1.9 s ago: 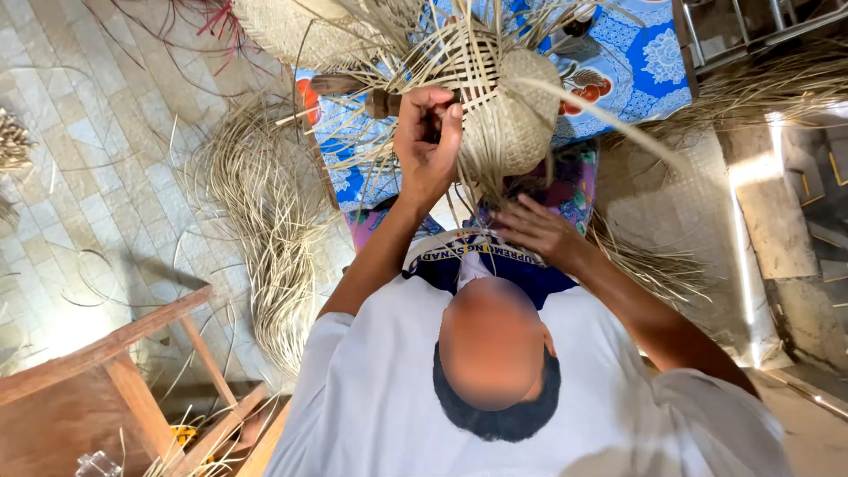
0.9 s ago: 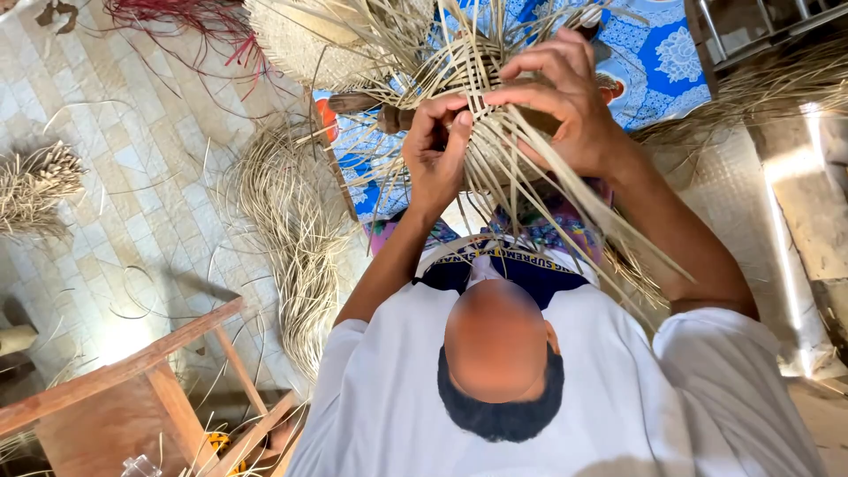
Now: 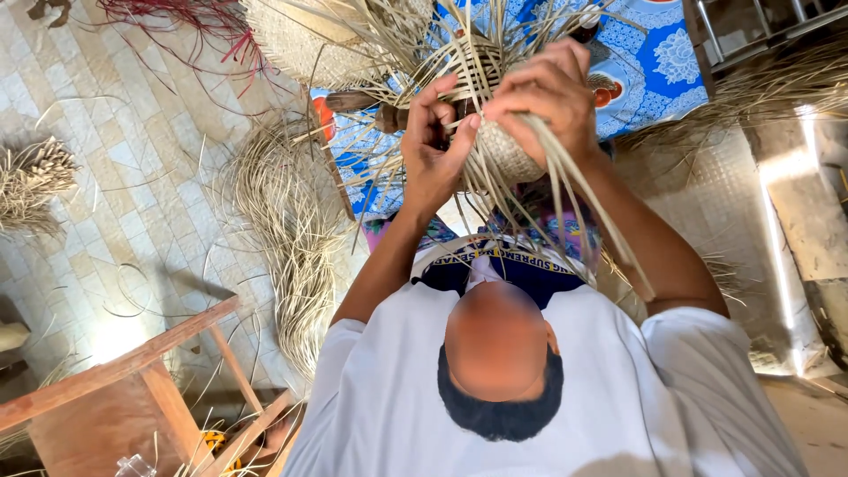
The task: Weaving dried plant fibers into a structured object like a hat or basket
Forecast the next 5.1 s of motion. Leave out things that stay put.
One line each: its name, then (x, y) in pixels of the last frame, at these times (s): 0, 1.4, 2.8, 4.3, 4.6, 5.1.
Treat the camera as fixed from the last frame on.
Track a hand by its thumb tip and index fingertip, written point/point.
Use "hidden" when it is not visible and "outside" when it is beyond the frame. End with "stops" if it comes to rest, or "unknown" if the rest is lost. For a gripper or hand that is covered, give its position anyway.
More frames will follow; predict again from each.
left hand: (473, 117)/(451, 80) (477, 118)/(475, 94) (473, 117)/(487, 94) (485, 109)/(470, 92) (486, 107)/(470, 91) (499, 103)/(472, 92)
right hand: (482, 101)/(492, 104) (479, 94)/(486, 81) (488, 92)/(496, 85) (489, 95)/(507, 90) (507, 144)/(497, 131) (500, 108)/(512, 54)

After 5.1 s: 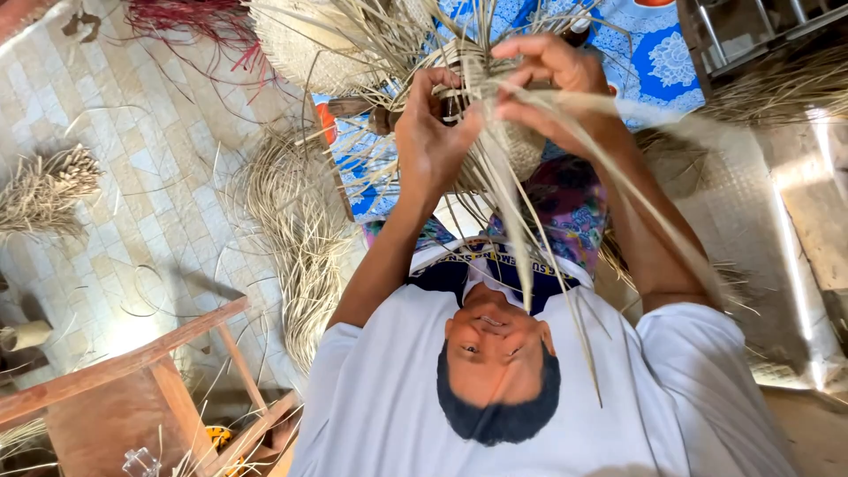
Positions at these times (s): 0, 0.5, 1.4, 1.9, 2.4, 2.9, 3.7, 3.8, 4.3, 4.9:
left hand: (485, 101)/(460, 90) (477, 97)/(456, 90) (475, 97)/(454, 89) (480, 94)/(458, 86) (479, 98)/(458, 88) (429, 106)/(435, 106) (432, 98)/(446, 100) (431, 102)/(445, 99) (381, 108)/(383, 123) (254, 143)/(354, 118)
right hand: (488, 106)/(496, 54) (526, 137)/(530, 58) unknown

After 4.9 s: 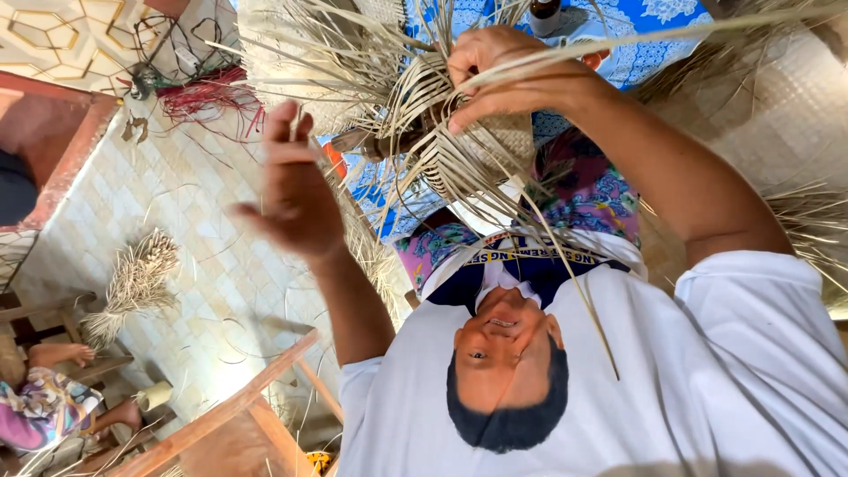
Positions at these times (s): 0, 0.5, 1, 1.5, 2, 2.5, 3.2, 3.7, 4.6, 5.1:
partly woven straw basket: (470, 125) (471, 121) (473, 99) (464, 116) (465, 117) (463, 114) (454, 121) stops
left hand: (234, 215)/(318, 166) (420, 143)/(446, 100) (451, 196)/(451, 179) (427, 123)/(419, 112) (425, 122)/(418, 114) (422, 120)/(416, 112) (415, 124)/(417, 113) (419, 116)/(406, 104) (429, 112)/(417, 102) (433, 115)/(425, 97)
right hand: (454, 133)/(479, 95) (407, 62)/(439, 89) (313, 271)/(307, 253) (522, 101)/(507, 63) (522, 149)/(478, 79) (485, 167)/(474, 75) (427, 106)/(425, 94) (440, 136)/(438, 129) (452, 134)/(443, 125) (422, 94)/(417, 75)

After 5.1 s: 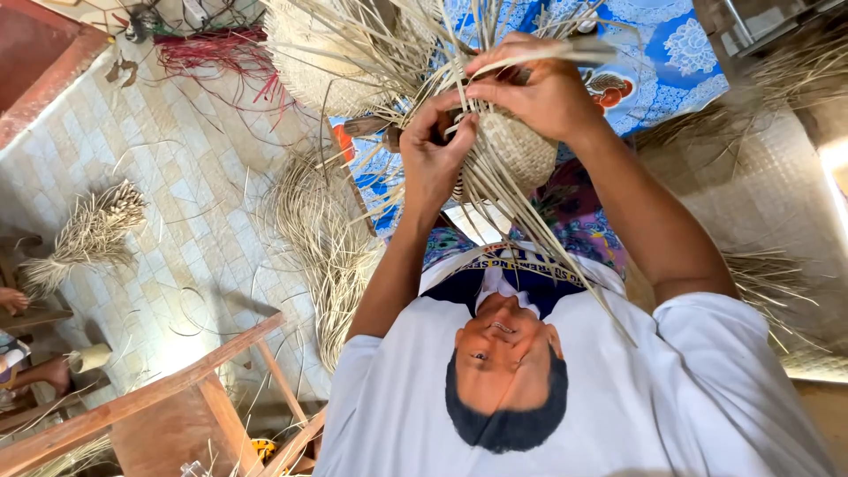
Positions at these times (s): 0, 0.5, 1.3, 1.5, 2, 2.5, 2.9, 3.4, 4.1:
left hand: (472, 117)/(470, 98) (471, 114)/(470, 92) (471, 113)/(457, 98) (474, 114)/(455, 94) (474, 112)/(450, 95) (480, 108)/(448, 92) (482, 107)/(448, 90) (486, 114)/(450, 117) (494, 113)/(451, 111)
right hand: (467, 93)/(467, 74) (489, 90)/(491, 95) (485, 128)/(482, 118) (483, 112)/(486, 98) (471, 91)/(476, 77) (502, 113)/(501, 100) (500, 100)/(491, 58) (490, 116)/(482, 88) (502, 124)/(489, 101)

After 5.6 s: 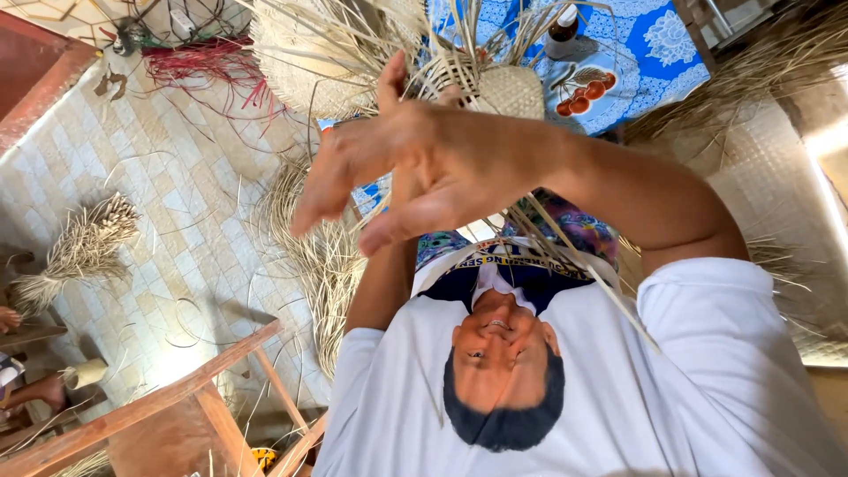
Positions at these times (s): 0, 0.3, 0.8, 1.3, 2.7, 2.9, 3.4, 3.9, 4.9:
partly woven straw basket: (485, 95) (472, 124) (479, 121) (486, 118) (477, 118) stops
left hand: (422, 100)/(399, 78) (378, 176)/(380, 198) (396, 180)/(402, 144) (441, 102)/(444, 104) (439, 105)/(440, 99) (438, 106)/(442, 103) (441, 105)/(440, 100) (450, 107)/(443, 86) (448, 104)/(442, 95)
right hand: (361, 239)/(326, 226) (474, 95)/(466, 90) (461, 133)/(462, 93) (465, 128)/(455, 100) (471, 138)/(469, 78) (457, 114)/(453, 86) (457, 119)/(453, 111) (441, 89)/(454, 74) (468, 125)/(465, 113)

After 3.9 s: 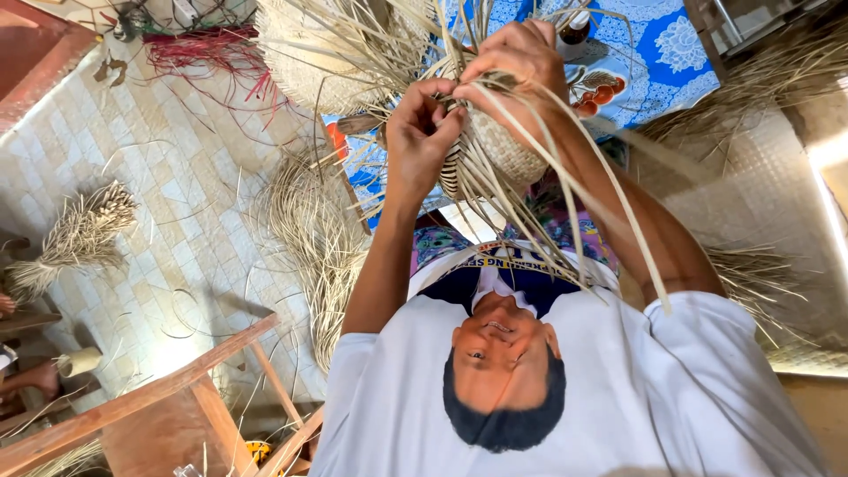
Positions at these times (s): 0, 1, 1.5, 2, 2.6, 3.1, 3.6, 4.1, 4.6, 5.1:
left hand: (461, 110)/(455, 88) (459, 107)/(454, 98) (468, 106)/(458, 79) (469, 100)/(464, 93) (469, 99)/(470, 93) (476, 99)/(468, 85) stops
right hand: (452, 92)/(467, 76) (479, 129)/(476, 117) (458, 81)/(472, 64) (492, 122)/(490, 114) (478, 102)/(482, 82) (473, 78)/(477, 62) (462, 54)/(468, 54) (450, 42)/(446, 33) (470, 56)/(478, 39) (464, 62)/(476, 65)

